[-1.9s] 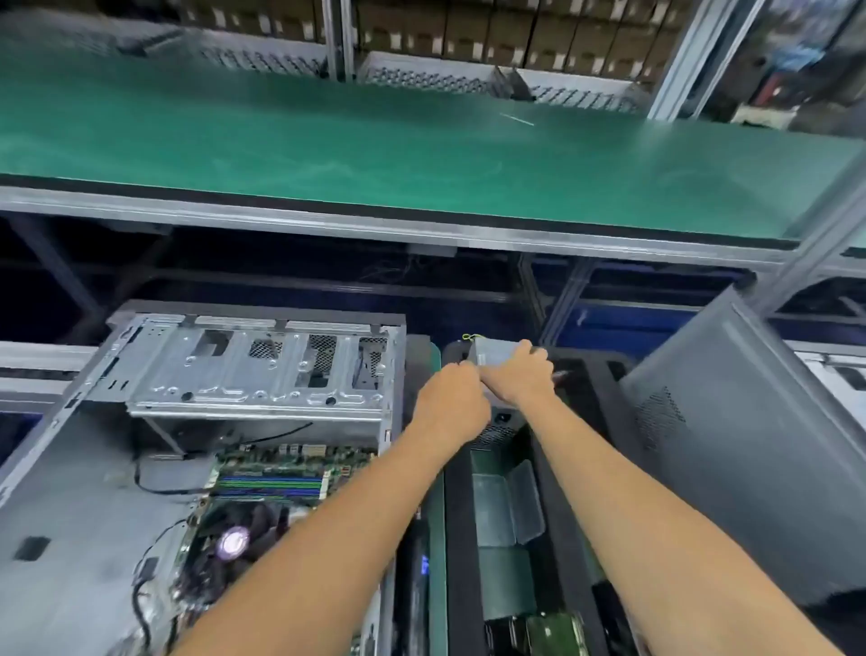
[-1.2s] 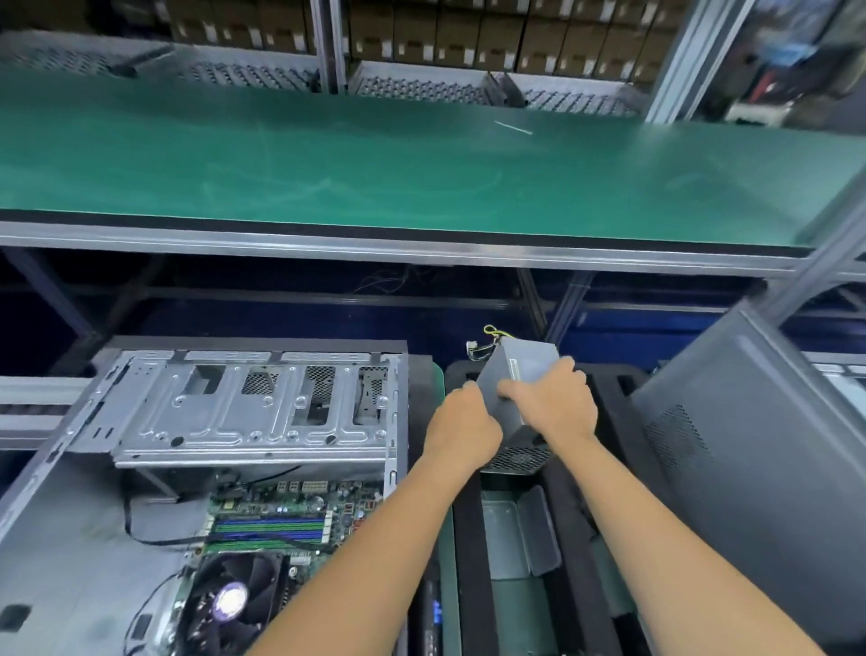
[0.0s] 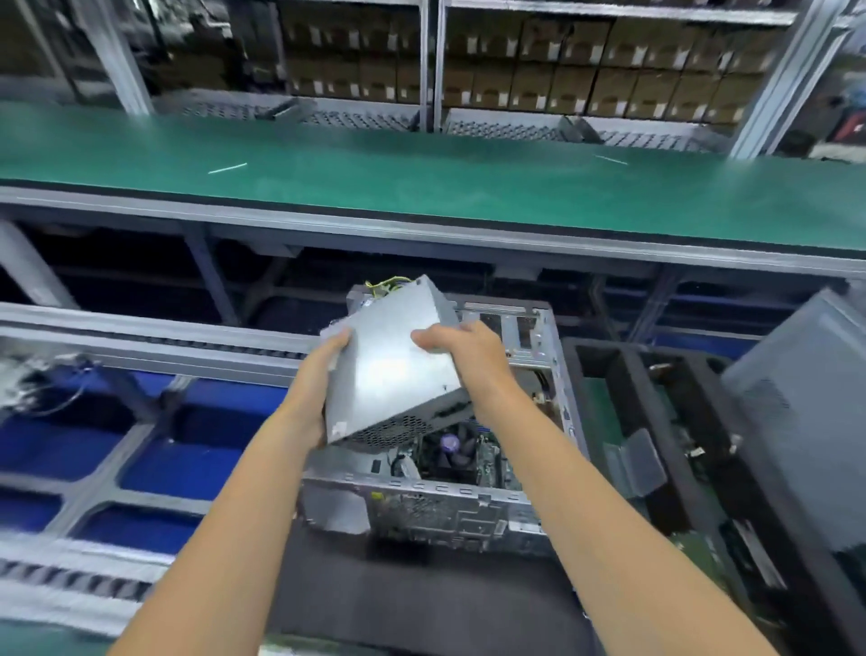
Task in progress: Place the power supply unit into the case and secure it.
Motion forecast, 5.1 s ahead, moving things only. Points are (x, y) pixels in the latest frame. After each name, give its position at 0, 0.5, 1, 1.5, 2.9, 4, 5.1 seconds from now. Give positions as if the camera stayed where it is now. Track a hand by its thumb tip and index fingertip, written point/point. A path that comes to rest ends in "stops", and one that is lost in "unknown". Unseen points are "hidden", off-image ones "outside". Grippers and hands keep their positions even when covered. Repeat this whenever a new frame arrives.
grey metal power supply unit: (392, 363) (361, 395) (362, 409) (368, 416) (351, 432) (360, 428) (358, 435)
left hand: (354, 333)/(378, 350) (376, 349)/(339, 318) (413, 379)/(379, 325) (418, 382)/(381, 334) (384, 389)/(387, 383) (396, 379)/(389, 374) (396, 368)/(398, 359)
right hand: (409, 333)/(430, 326) (394, 377)/(403, 388) (418, 407)/(411, 414) (432, 403)/(415, 397) (386, 381)/(383, 395) (396, 361)/(387, 396) (395, 359)/(385, 395)

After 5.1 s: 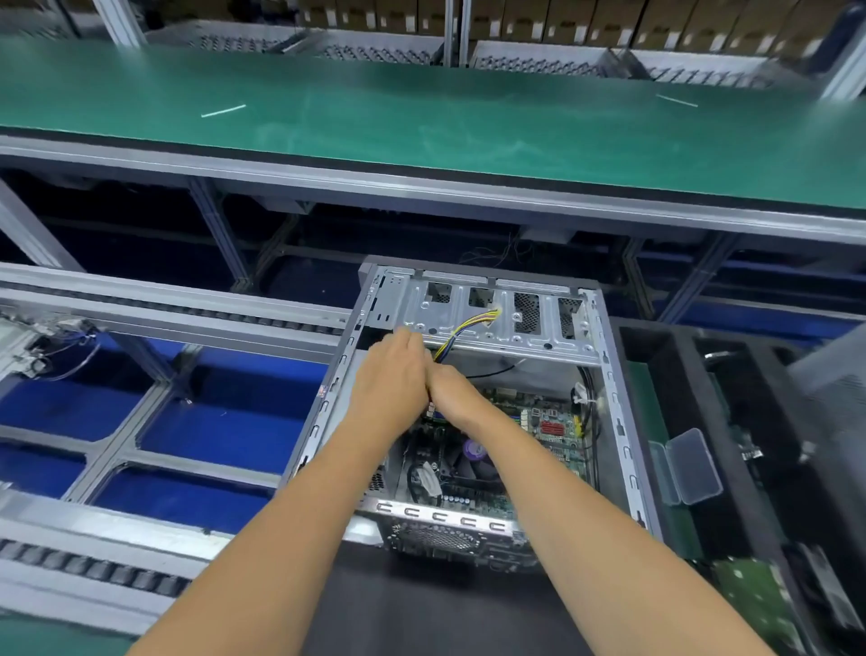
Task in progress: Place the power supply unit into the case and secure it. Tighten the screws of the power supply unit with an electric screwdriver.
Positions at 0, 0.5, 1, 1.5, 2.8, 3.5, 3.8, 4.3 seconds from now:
grey metal power supply unit: (372, 440) (362, 456) (362, 460) (363, 461) (368, 445) stops
left hand: (417, 362)/(419, 350) (406, 371)/(402, 371) (403, 390)/(396, 388) (406, 380)/(397, 390) (415, 394)/(398, 398) (406, 419)/(401, 422) (460, 370)/(448, 374) (780, 450)/(760, 460)
right hand: (416, 350)/(404, 391) (409, 363)/(402, 396) (408, 390)/(412, 413) (404, 383)/(407, 407) (418, 406)/(417, 410) (417, 424)/(422, 419) (472, 385)/(470, 386) outside/(858, 458)

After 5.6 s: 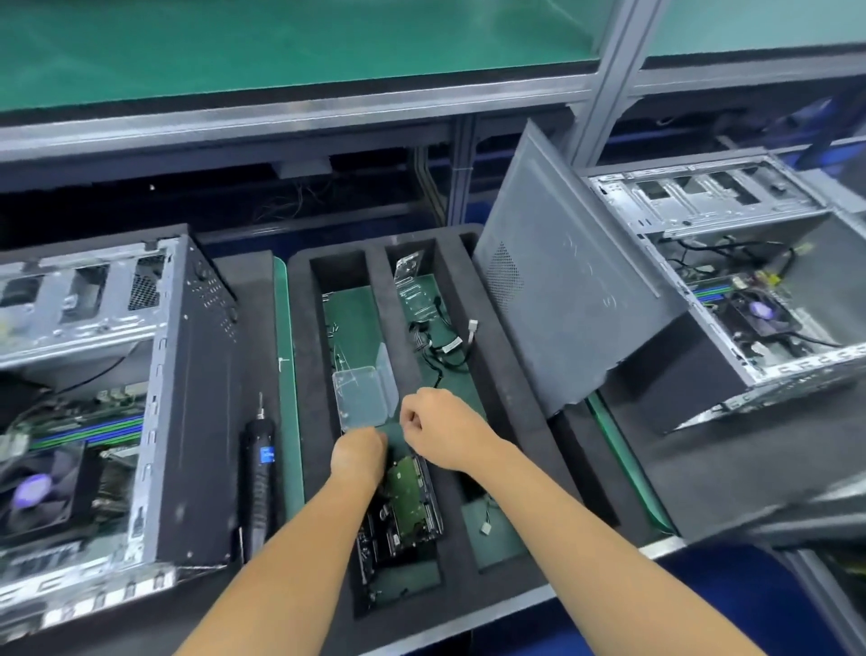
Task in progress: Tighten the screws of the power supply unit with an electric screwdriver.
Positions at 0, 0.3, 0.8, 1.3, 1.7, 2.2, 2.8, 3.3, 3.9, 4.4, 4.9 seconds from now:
black electric screwdriver: (258, 480) (258, 480) (258, 480) (258, 480) (258, 480) (258, 480) (266, 506) (282, 503) outside outside outside
hard drive with green circuit board: (406, 503) (406, 503) (398, 502) (401, 449) (404, 459) (403, 445) stops
left hand: (358, 450)/(367, 439) (365, 442)/(377, 433) (367, 430)/(370, 419) (349, 418)/(356, 415) (358, 418)/(364, 416) (343, 389)/(351, 386) (188, 337)/(201, 327) (91, 399)/(100, 396) outside outside outside
right hand: (416, 419)/(410, 428) (394, 450)/(410, 443) (397, 457)/(409, 447) (400, 386)/(395, 373) (370, 379)/(368, 368) (365, 368)/(354, 375) (242, 472)/(278, 454) (256, 464)/(267, 473) outside outside outside

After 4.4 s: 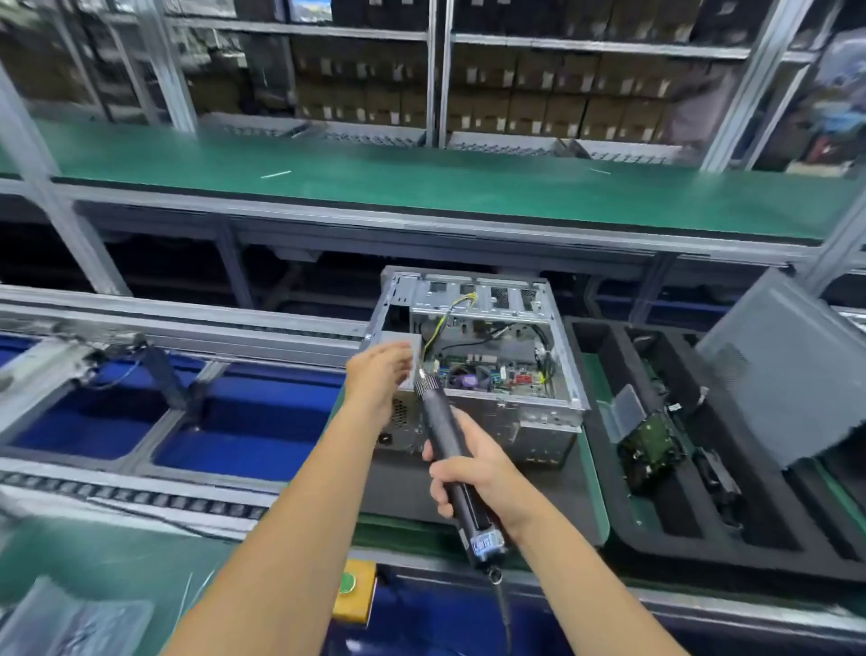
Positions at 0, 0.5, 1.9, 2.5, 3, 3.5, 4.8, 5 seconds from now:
grey metal power supply unit: (399, 352) (399, 352) (399, 352) (399, 352) (399, 352) (399, 352) (392, 367) (392, 373)
black electric screwdriver: (457, 467) (360, 503) (373, 479) (353, 486) (361, 493) (359, 492) (345, 474) (348, 475)
left hand: (410, 357)/(412, 349) (371, 374)/(375, 367) (373, 379)/(378, 378) (368, 391)/(373, 389) (344, 378)/(353, 388) (360, 348)/(374, 330) (407, 345)/(401, 332) (431, 356)/(399, 339)
right hand: (427, 478)/(422, 415) (352, 511)/(364, 430) (356, 492)/(370, 425) (332, 506)/(355, 446) (337, 516)/(356, 466) (337, 515)/(356, 468) (313, 498)/(339, 457) (316, 500)/(342, 456)

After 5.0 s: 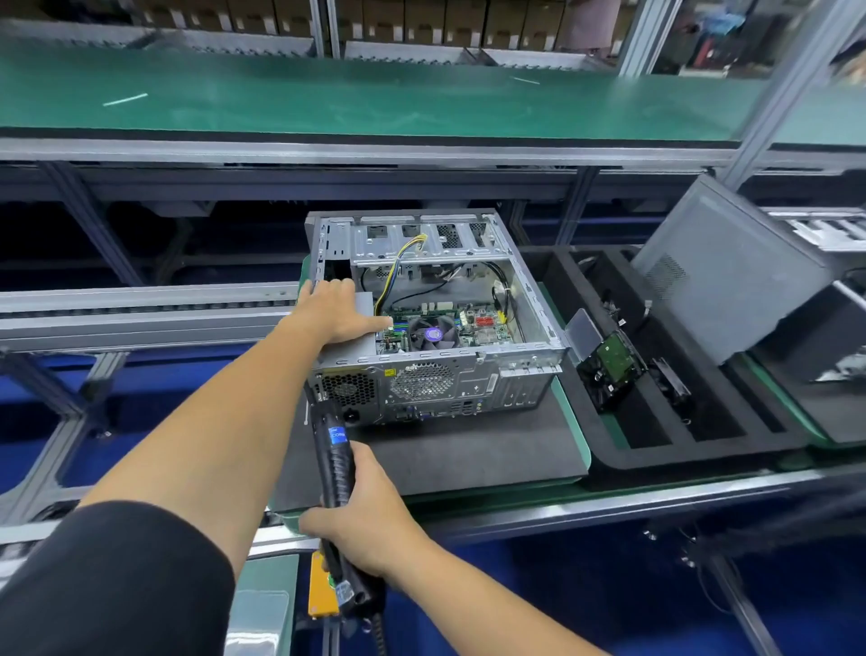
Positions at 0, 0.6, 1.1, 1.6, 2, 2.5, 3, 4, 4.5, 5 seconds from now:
black electric screwdriver: (340, 498) (348, 495) (343, 499) (326, 501) (321, 504) (331, 502) (509, 337) (670, 328) (664, 328) (670, 322)
left hand: (392, 316)/(347, 301) (385, 316)/(349, 294) (364, 295)/(338, 307) (360, 302)/(348, 308) (358, 301)/(348, 307) (362, 306)/(348, 306) (468, 227)/(469, 258) (589, 373)/(586, 370) (595, 396)/(587, 388) (600, 362)/(596, 364)
right hand: (297, 524)/(315, 460) (303, 517)/(325, 459) (303, 516)/(323, 466) (280, 514)/(302, 470) (274, 510)/(298, 467) (276, 508)/(312, 463) (472, 341)/(484, 321) (661, 334)/(648, 312) (655, 333)/(644, 316) (660, 326)/(650, 312)

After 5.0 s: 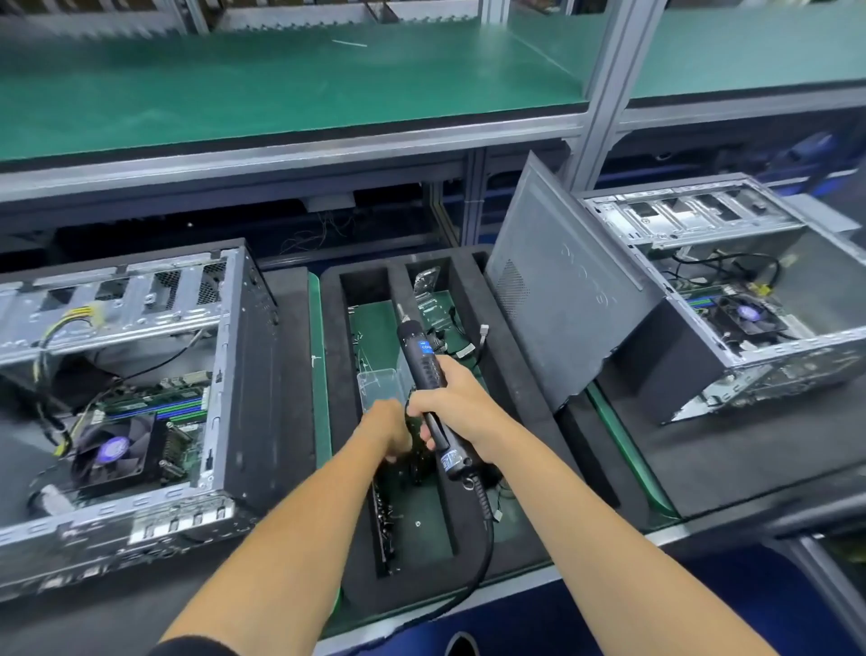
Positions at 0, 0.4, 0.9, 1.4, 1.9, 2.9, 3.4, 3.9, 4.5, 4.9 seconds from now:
black electric screwdriver: (434, 396) (382, 380) (362, 385) (241, 414) outside outside outside outside outside outside
left hand: (397, 432)/(397, 433) (338, 278)/(341, 275) (324, 271)/(325, 277) (215, 274)/(221, 283) outside outside outside outside outside outside
right hand: (412, 411)/(416, 380) (350, 399)/(361, 366) (329, 407)/(335, 368) (177, 432)/(213, 386) outside outside outside outside outside outside

